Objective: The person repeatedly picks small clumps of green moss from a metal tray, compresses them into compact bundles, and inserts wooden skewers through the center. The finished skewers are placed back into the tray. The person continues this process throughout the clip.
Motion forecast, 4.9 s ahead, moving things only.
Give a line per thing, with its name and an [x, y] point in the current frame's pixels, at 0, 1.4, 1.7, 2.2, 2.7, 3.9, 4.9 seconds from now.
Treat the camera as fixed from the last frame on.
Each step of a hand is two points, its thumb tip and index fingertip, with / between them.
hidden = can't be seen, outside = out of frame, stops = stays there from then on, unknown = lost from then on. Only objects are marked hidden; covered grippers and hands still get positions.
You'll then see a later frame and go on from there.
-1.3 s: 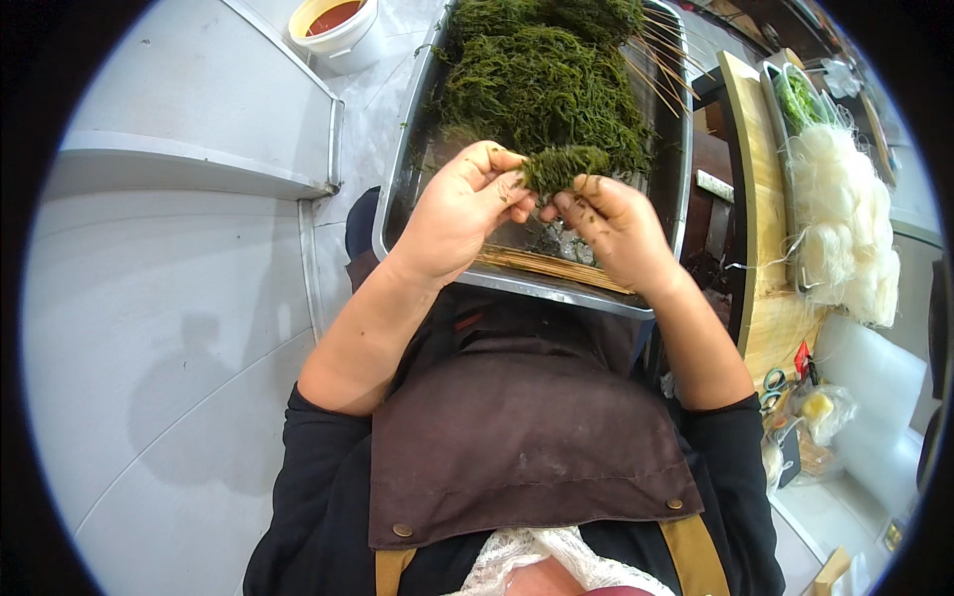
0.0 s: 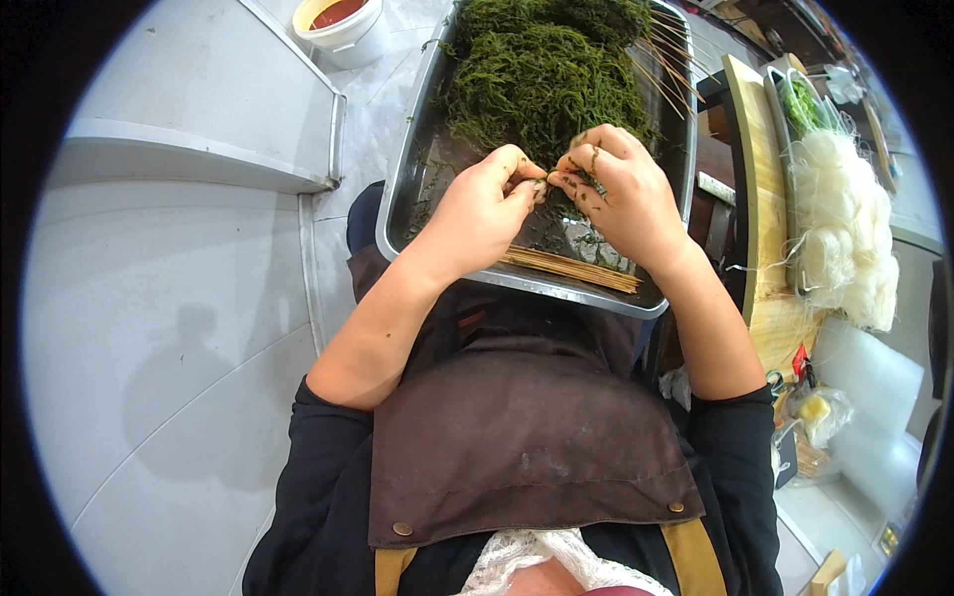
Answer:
green moss bundle: [578, 177] [510, 147] [479, 134] [457, 121] [473, 122] [490, 134] [591, 268]
thin wooden skewer: hidden hidden [549, 228] [576, 216] [565, 197] [548, 188] hidden
left hand: [533, 182]/[538, 178] [493, 159]/[513, 137] [464, 145]/[474, 123] [452, 131]/[454, 110] [468, 133]/[473, 113] [481, 136]/[494, 124] [569, 268]/[564, 253]
right hand: [562, 173]/[568, 162] [568, 269]/[570, 258] [590, 248]/[593, 238] [617, 256]/[622, 255] [620, 256]/[611, 241] [585, 231]/[576, 220] [607, 271]/[617, 265]

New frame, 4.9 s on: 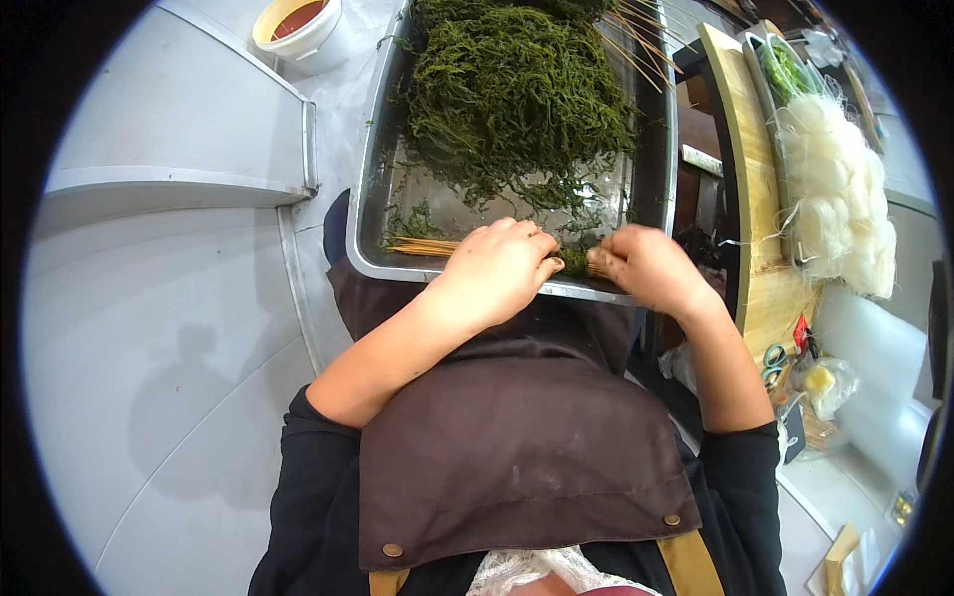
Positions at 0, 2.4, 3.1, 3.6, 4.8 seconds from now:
green moss bundle: hidden [703, 6] [633, 58] [595, 85] [582, 150]
left hand: [552, 260]/[546, 245] [496, 190]/[489, 170] [619, 66]/[612, 42] [571, 77]/[599, 81] [554, 177]/[568, 125]
right hand: [593, 258]/[603, 251] outside [622, 93]/[618, 74] [582, 86]/[590, 56] [564, 154]/[551, 170]

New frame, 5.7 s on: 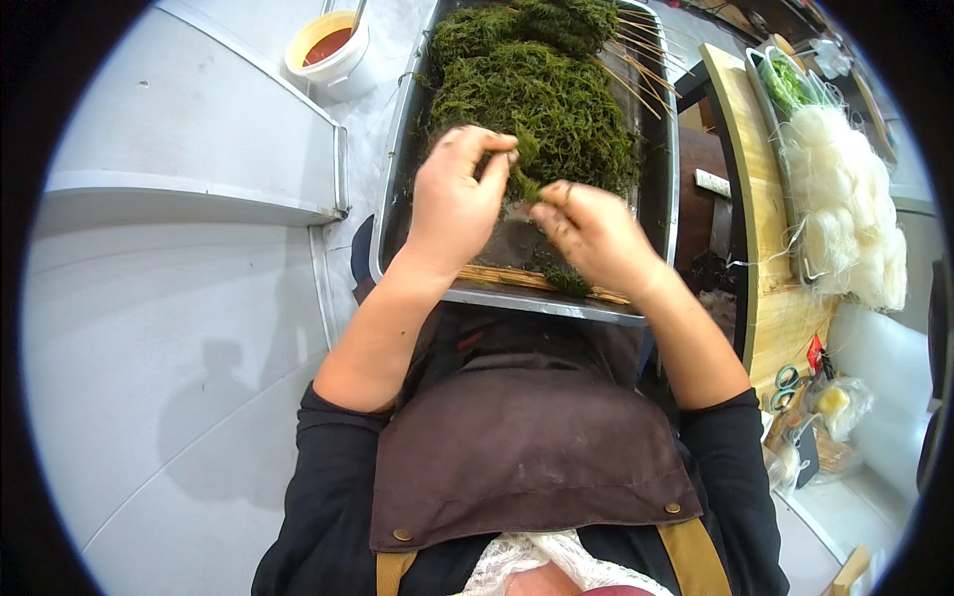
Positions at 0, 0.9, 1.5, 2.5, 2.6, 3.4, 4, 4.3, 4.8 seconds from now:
green moss bundle: [523, 168] [538, 174] [522, 168] [527, 165] [526, 170] [527, 153] [530, 122] [544, 122] [542, 176]
left hand: [509, 155]/[512, 146] [510, 186]/[515, 172] [501, 174]/[503, 166] [506, 179]/[503, 168] [509, 184]/[508, 175] [487, 164]/[492, 154] [494, 117]/[496, 110] [507, 118]/[514, 112] [509, 153]/[516, 151]
right hand: [537, 210]/[538, 196] [534, 212]/[541, 206] [535, 204]/[547, 200] [544, 196]/[549, 183] [547, 190]/[547, 176] [546, 191]/[543, 177] [534, 176]/[527, 173] [525, 185]/[521, 175] [558, 184]/[567, 172]

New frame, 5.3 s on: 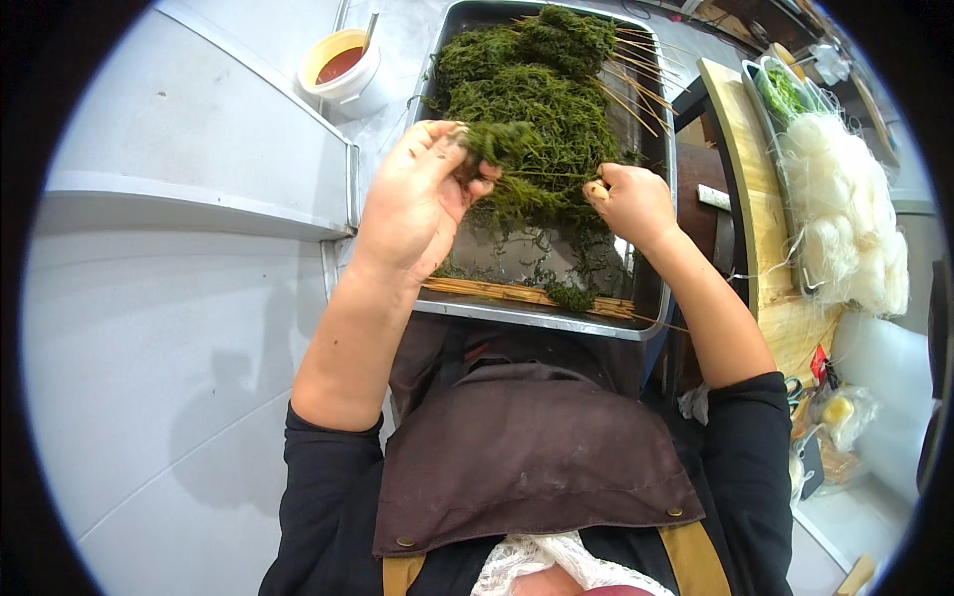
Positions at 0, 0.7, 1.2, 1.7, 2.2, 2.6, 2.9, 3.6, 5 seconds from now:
green moss bundle: [499, 145] [464, 115] [459, 157] [455, 173] [455, 188] [447, 186] [458, 164] [555, 205] [517, 205]
loose green moss strands: hidden hidden hidden hidden [552, 186] [639, 158] [608, 199] [606, 168] hidden
left hand: [450, 139]/[465, 124] [410, 122]/[421, 109] [414, 163]/[421, 152] [411, 182]/[419, 172] [413, 197]/[420, 186] [405, 195]/[413, 184] [419, 175]/[425, 165] [525, 201]/[528, 196] [494, 218]/[498, 204]
right hand: [589, 186]/[608, 191] [610, 242]/[613, 233] [618, 250]/[620, 240] [594, 215]/[595, 205] [549, 175]/[555, 172] [729, 108]/[701, 97] [646, 135]/[624, 134] [614, 117]/[595, 111] [525, 239]/[518, 227]

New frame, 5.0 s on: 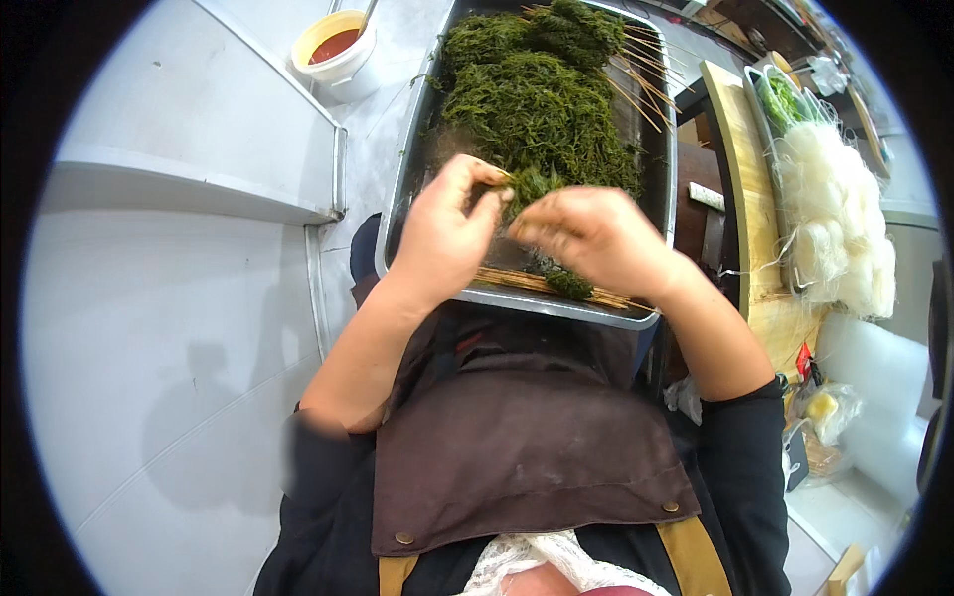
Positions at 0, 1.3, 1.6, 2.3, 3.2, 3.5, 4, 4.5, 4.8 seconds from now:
green moss bundle: [528, 188] [532, 205] [539, 178] [544, 174] [543, 163] [549, 170] [539, 158] [553, 179] [546, 185]
left hand: [503, 200]/[508, 186] [513, 215]/[512, 209] [507, 199]/[506, 186] [515, 196]/[510, 187] [484, 173]/[505, 149] [495, 176]/[517, 152] [504, 186]/[503, 163] [524, 200]/[520, 194] [525, 200]/[525, 180]
right hand: [534, 222]/[526, 210] [554, 212]/[554, 197] [542, 225]/[539, 211] [547, 217]/[551, 211] [555, 231]/[549, 211] [536, 208]/[539, 183] [540, 194]/[536, 183] [555, 189]/[564, 189] [559, 203]/[559, 187]

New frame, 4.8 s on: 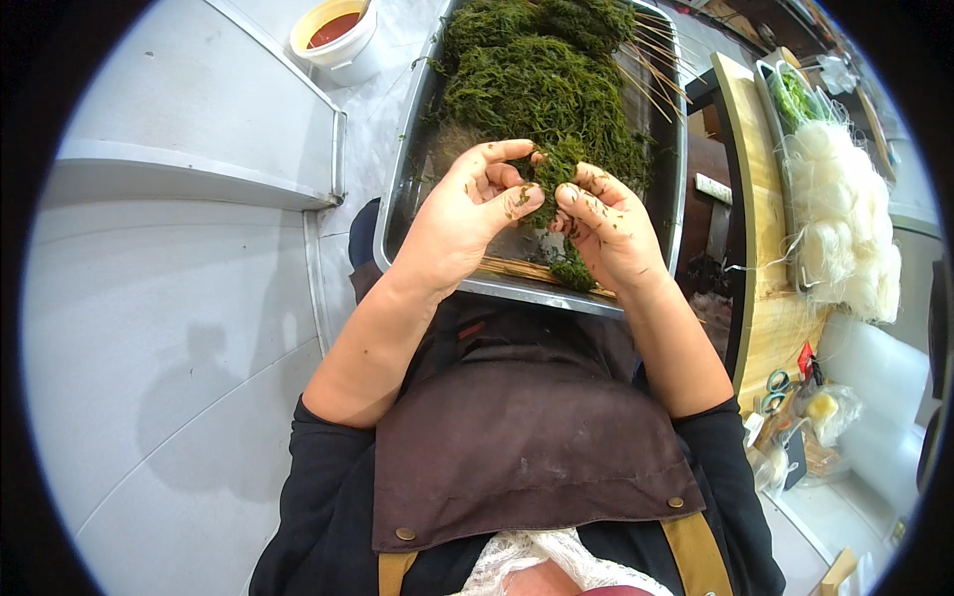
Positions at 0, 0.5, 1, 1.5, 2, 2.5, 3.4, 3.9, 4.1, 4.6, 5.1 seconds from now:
green moss bundle: [572, 273] [572, 273] [609, 254] [573, 237] [574, 240] [570, 231] [532, 185] [569, 99] [581, 73] [604, 24] [601, 28]
thin wooden skewer: [619, 293] [619, 293] [604, 240] [559, 217] [561, 220] [555, 210] [533, 181] [529, 184] [536, 178] [629, 52] [631, 61]
green moss bundle: [553, 173] [559, 184] [480, 148] [470, 142] [479, 149] [485, 144] [491, 135] [500, 117] [509, 116] [567, 3] [566, 12]
left hand: [531, 188]/[531, 167] [539, 203]/[535, 168] [473, 160]/[475, 138] [483, 166]/[471, 133] [494, 176]/[473, 136] [494, 169]/[483, 126] [485, 137]/[499, 127] [475, 98]/[502, 123] [490, 104]/[513, 125] [472, 145]/[486, 137] [490, 187]/[498, 179]
right hand: [567, 192]/[566, 175] [574, 211]/[575, 209] [636, 271]/[640, 273] [599, 266]/[601, 271] [601, 265]/[603, 273] [594, 252]/[595, 259] [564, 221]/[555, 215] [536, 213]/[532, 214] [540, 205]/[538, 212] [623, 63]/[634, 57] [573, 201]/[581, 188]

